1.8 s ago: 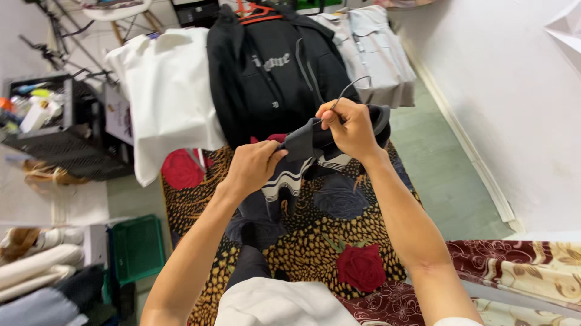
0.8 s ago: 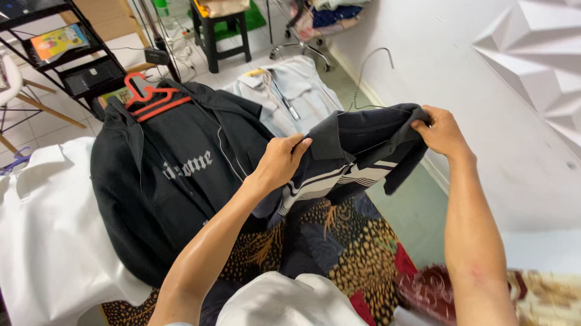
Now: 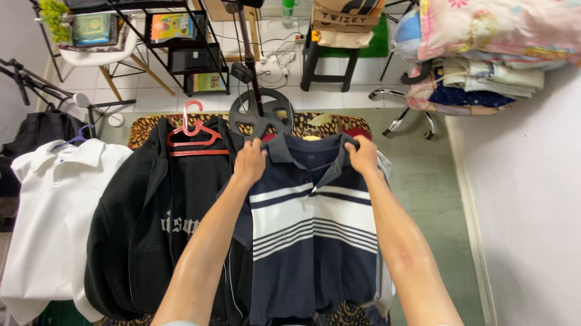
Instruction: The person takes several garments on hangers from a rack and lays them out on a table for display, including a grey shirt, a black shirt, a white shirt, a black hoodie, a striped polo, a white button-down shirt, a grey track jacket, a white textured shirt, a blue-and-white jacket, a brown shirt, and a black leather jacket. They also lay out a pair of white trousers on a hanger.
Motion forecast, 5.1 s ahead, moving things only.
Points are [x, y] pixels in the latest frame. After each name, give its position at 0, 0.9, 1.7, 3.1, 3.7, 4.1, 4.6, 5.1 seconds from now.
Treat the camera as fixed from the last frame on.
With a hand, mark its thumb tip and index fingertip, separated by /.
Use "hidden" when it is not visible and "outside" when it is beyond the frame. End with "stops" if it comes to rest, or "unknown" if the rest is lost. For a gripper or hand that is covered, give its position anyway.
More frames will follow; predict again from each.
navy polo with white stripes on a hanger: [310, 222] [341, 208] stops
left hand: [266, 151]/[260, 146] [217, 203]/[207, 190] outside outside outside outside outside outside
right hand: [346, 145]/[353, 141] [229, 198]/[234, 174] outside outside outside outside outside outside

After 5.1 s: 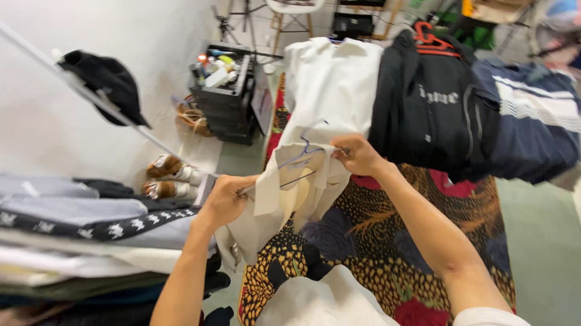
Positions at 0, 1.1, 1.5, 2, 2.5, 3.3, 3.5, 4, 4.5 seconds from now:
beige button-down shirt on a blue hanger: [281, 195] [335, 148] [324, 102] [317, 83] [318, 114] [319, 119] stops
left hand: [241, 199]/[267, 176] [296, 112]/[286, 118] [286, 41]/[283, 46] [294, 14]/[291, 19] [302, 45]/[293, 53] [314, 73]/[305, 61] [313, 91]/[305, 78] [314, 100]/[303, 85] [288, 133]/[269, 126]
right hand: [333, 153]/[330, 149] [410, 125]/[411, 129] [396, 50]/[396, 54] [364, 18]/[373, 24] [359, 59]/[363, 52] [330, 86]/[335, 70] [326, 87]/[333, 70] [320, 98]/[321, 75] [301, 132]/[289, 107]

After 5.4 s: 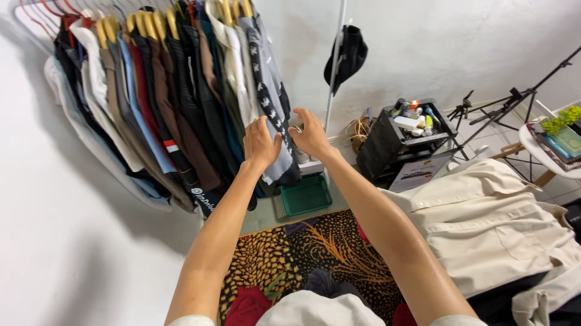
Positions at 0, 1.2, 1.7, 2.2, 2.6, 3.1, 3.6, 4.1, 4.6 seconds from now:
grey and black track jacket on a wooden hanger: [271, 104] [292, 68] [301, 94] [288, 191] [307, 250] outside outside outside outside
left hand: [279, 133]/[264, 115] [302, 86]/[288, 64] [305, 138]/[300, 119] [272, 178]/[290, 174] [278, 219]/[306, 239] [342, 282]/[369, 298] [456, 304]/[463, 302] [562, 301]/[557, 291] [568, 280]/[558, 270]
right hand: [292, 127]/[297, 107] [292, 46]/[300, 42] [303, 104]/[313, 102] [373, 214]/[402, 206] [382, 316]/[403, 304] outside outside outside outside

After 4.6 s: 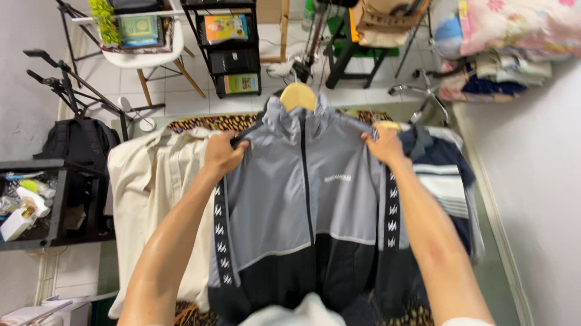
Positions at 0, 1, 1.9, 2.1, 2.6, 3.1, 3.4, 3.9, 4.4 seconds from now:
grey and black track jacket on a wooden hanger: [304, 204] [300, 193] [305, 219] stops
left hand: [247, 141]/[237, 141] [251, 150]/[240, 138] [278, 264]/[272, 238] [276, 293]/[275, 263] outside/[226, 310] outside outside outside outside
right hand: [359, 134]/[372, 127] [332, 139]/[336, 124] [284, 251]/[292, 231] [281, 271]/[289, 249] [252, 322]/[255, 292] outside outside outside outside

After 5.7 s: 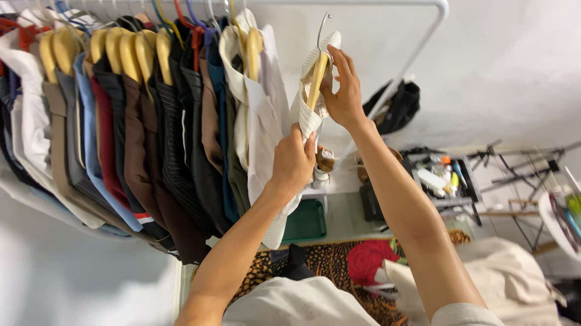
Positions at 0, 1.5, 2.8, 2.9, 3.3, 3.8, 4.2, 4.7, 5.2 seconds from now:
white pinstriped shirt on a wooden hanger: [309, 122] outside [437, 287] [434, 288] [444, 307] stops
left hand: [314, 135]/[306, 134] [409, 307]/[399, 282] [475, 252]/[467, 237] [471, 253]/[463, 238] [476, 267]/[484, 256] [411, 309]/[421, 293] [402, 314]/[404, 288] [352, 256]/[345, 233] [266, 192]/[249, 170]
right hand: [325, 80]/[329, 46] outside outside outside outside outside [419, 318]/[439, 311] [355, 264]/[370, 248] [278, 210]/[290, 188]

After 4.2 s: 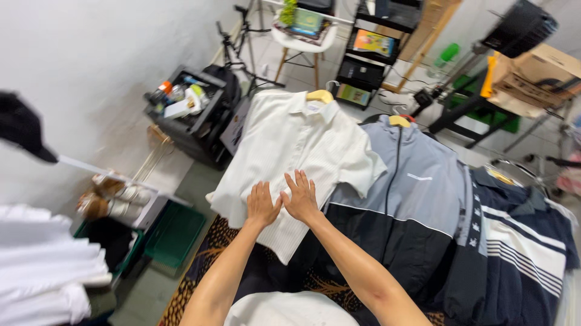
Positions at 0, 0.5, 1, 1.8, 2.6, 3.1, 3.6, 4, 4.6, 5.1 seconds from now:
plain white shirt on a wooden hanger: [45, 258] [45, 258] [45, 258] [45, 258] [10, 216] [50, 211] [128, 210] [214, 223] [277, 275] [339, 266]
left hand: [281, 198]/[266, 183] [191, 225]/[167, 219] outside outside outside outside outside outside/[117, 322] outside outside/[366, 306]
right hand: [280, 193]/[285, 172] [198, 226]/[195, 203] [50, 303]/[33, 277] outside outside outside outside [209, 246]/[202, 226] outside outside

